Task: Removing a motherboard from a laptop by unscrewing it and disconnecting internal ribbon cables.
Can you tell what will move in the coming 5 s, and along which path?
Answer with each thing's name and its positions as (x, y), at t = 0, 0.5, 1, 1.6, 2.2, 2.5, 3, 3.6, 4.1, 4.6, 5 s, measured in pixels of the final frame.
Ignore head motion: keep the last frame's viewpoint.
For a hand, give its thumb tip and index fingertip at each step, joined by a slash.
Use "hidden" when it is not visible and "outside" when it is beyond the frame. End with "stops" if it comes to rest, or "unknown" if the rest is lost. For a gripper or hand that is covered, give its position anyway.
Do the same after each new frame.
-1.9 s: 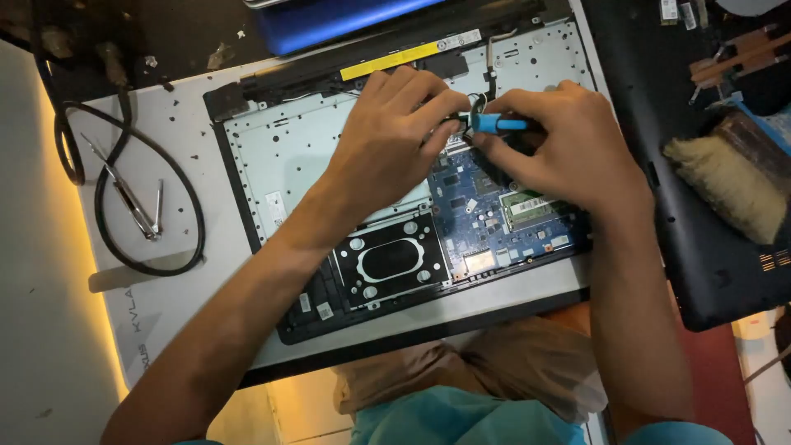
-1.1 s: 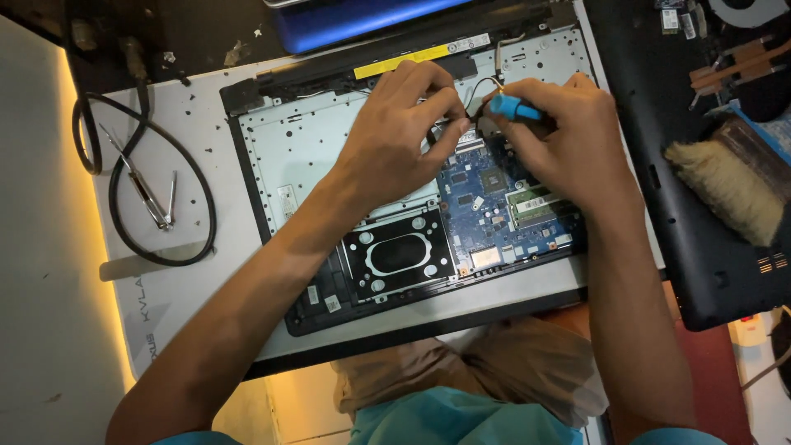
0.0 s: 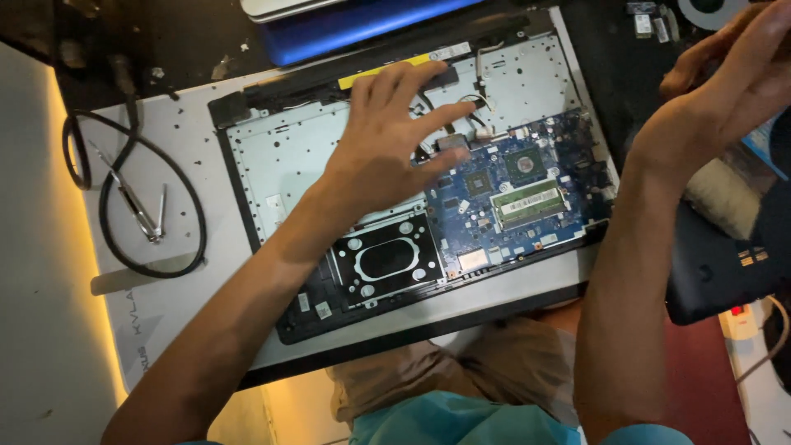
blue and black screwdriver: (557, 83) (612, 53) (536, 45) (492, 106) (459, 127) (448, 133) (450, 143) (437, 166) (463, 144) (455, 143) (468, 143)
left hand: (465, 150)/(470, 106) (452, 129)/(445, 133) (418, 154)/(407, 152) (419, 184)/(421, 165) (419, 200)/(414, 195) (419, 200)/(412, 195) (422, 203)/(407, 194) (415, 203)/(414, 198) (419, 200)/(420, 196) (419, 204)/(415, 188) (420, 205)/(414, 190)
right hand: (781, 33)/(716, 56) (576, 37)/(571, 40) (535, 68)/(517, 35) (485, 112)/(498, 70) (442, 151)/(473, 103) (430, 159)/(458, 112) (433, 175)/(454, 126) (428, 162)/(416, 124) (455, 148)/(475, 123) (439, 150)/(473, 114) (450, 126)/(516, 118)

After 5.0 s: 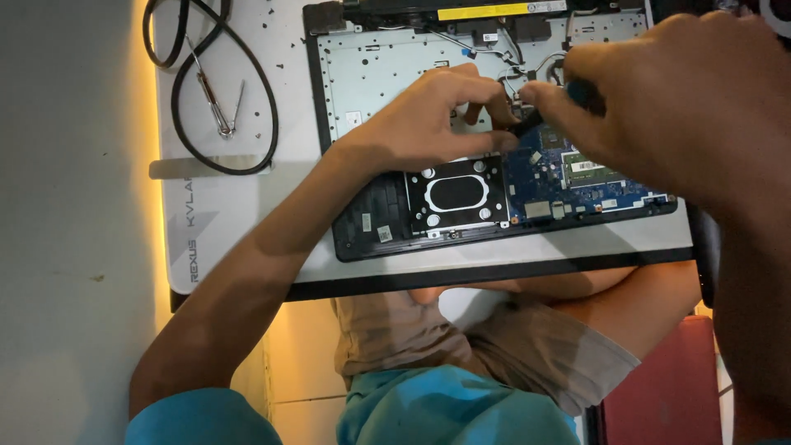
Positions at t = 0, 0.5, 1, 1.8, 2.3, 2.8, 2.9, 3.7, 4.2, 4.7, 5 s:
blue and black screwdriver: (562, 101) (550, 112) (546, 102) (553, 102) (536, 115) (538, 104) (538, 106) (537, 105) (537, 105) (551, 91) (560, 90)
left hand: (511, 148)/(504, 135) (497, 136)/(510, 130) (513, 145)/(522, 134) (510, 147)/(520, 135) (526, 147)/(527, 127) (514, 135)/(541, 115) (521, 139)/(529, 115) (522, 150)/(523, 118) (540, 153)/(521, 131) (525, 145)/(524, 116) (523, 145)/(535, 130)
right hand: (552, 79)/(615, 85) (575, 128)/(563, 92) (530, 96)/(567, 92) (540, 87)/(617, 116) (575, 74)/(627, 108) (557, 87)/(597, 100) (554, 81)/(597, 103) (529, 96)/(576, 125) (549, 70)/(601, 106) (559, 72)/(601, 102) (549, 78)/(610, 127)

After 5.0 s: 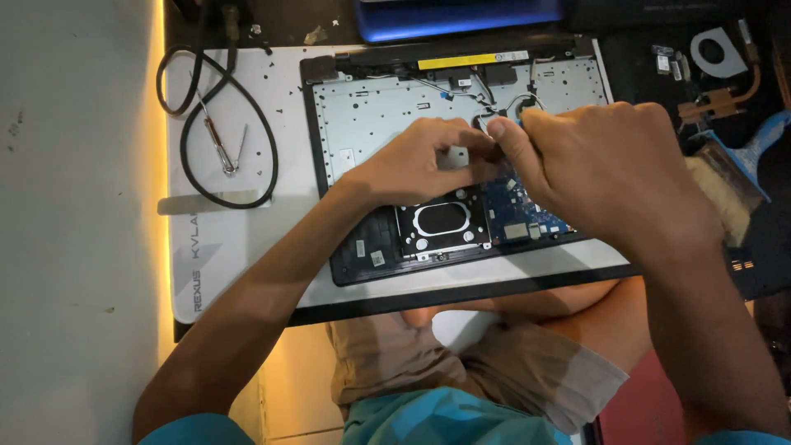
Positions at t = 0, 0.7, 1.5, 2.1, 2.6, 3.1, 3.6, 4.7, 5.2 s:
blue and black screwdriver: (517, 130) (509, 132) (513, 126) (517, 129) (507, 128) stops
left hand: (491, 177)/(500, 163) (504, 180)/(493, 144) (503, 187)/(507, 142) (495, 173)/(500, 155) (489, 179)/(477, 165) (501, 184)/(508, 139) (478, 180)/(485, 168) (496, 181)/(495, 140) (501, 191)/(500, 139)
right hand: (506, 120)/(562, 158) (518, 110)/(567, 136) (508, 114)/(557, 133) (514, 104)/(564, 135) (499, 111)/(552, 137) (494, 116)/(549, 138) (494, 112)/(542, 131) (487, 122)/(541, 138) (490, 118)/(546, 136)

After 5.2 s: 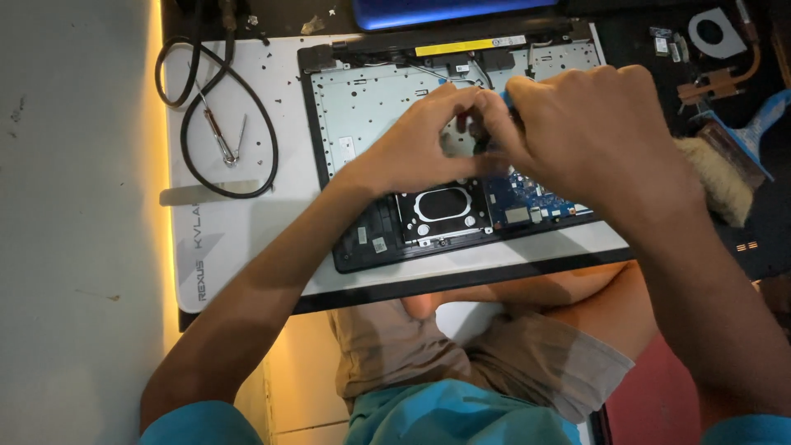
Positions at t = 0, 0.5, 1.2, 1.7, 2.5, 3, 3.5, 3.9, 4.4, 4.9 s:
blue and black screwdriver: (504, 105) (509, 117) (538, 122) (492, 37) (487, 74) (497, 49) (517, 80) (546, 54) (531, 69) (457, 172)
left hand: (502, 172)/(501, 119) (461, 158)/(473, 156) (468, 153)/(468, 153) (422, 47)/(425, 48) (241, 65)/(234, 62) (356, 28)/(330, 52) (467, 132)/(465, 119) (456, 201)/(443, 158) (394, 227)/(435, 160) (391, 236)/(433, 153)
right hand: (491, 96)/(547, 115) (506, 93)/(549, 103) (575, 101)/(568, 107) (548, 49)/(507, 35) (501, 69)/(521, 71) (530, 60)/(526, 54) (534, 91)/(524, 66) (597, 22)/(568, 49) (548, 62)/(534, 45) (460, 188)/(462, 149)

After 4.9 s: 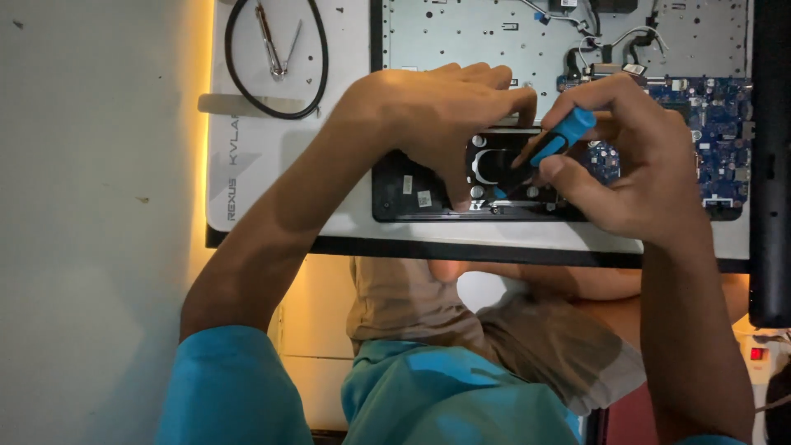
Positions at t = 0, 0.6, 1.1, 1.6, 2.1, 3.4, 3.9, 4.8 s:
blue and black screwdriver: (544, 148) (532, 153) (504, 168) (507, 176) (503, 176) (541, 160) (526, 173) (529, 160)
left hand: (445, 204)/(514, 122) (451, 204)/(516, 118) (469, 196)/(527, 139) (480, 205)/(493, 191) (477, 202)/(487, 201) (508, 219)/(509, 191) (506, 221)/(520, 195) (514, 218)/(495, 170)
right hand: (542, 167)/(559, 121) (534, 167)/(543, 123) (517, 176)/(532, 138) (538, 189)/(538, 153) (511, 156)/(572, 166) (529, 150)/(590, 145) (505, 179)/(568, 173) (513, 160)/(572, 165)

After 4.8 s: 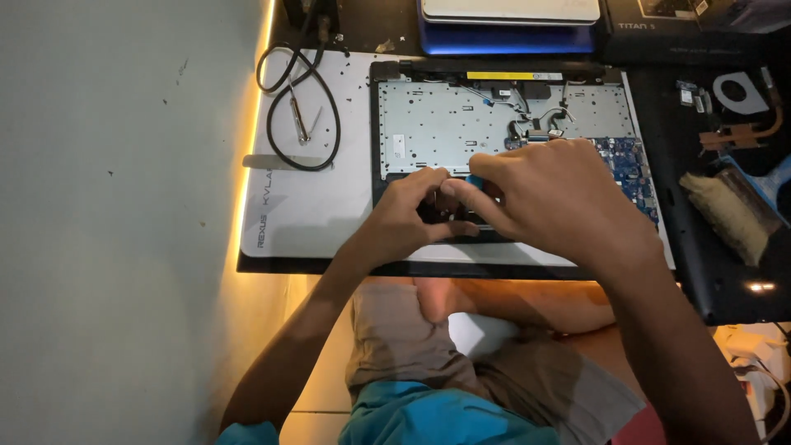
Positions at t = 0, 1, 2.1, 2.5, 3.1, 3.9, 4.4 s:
left hand: (472, 235)/(453, 200) (477, 239)/(454, 214) (472, 237)/(443, 212) (470, 237)/(459, 212) (471, 244)/(456, 209) (450, 227)/(460, 214) (451, 227)/(462, 220)
right hand: (461, 184)/(503, 187) (450, 188)/(488, 183) (453, 197)/(490, 197) (462, 194)/(513, 194) (456, 200)/(489, 199) (463, 186)/(507, 189) (452, 184)/(503, 188)

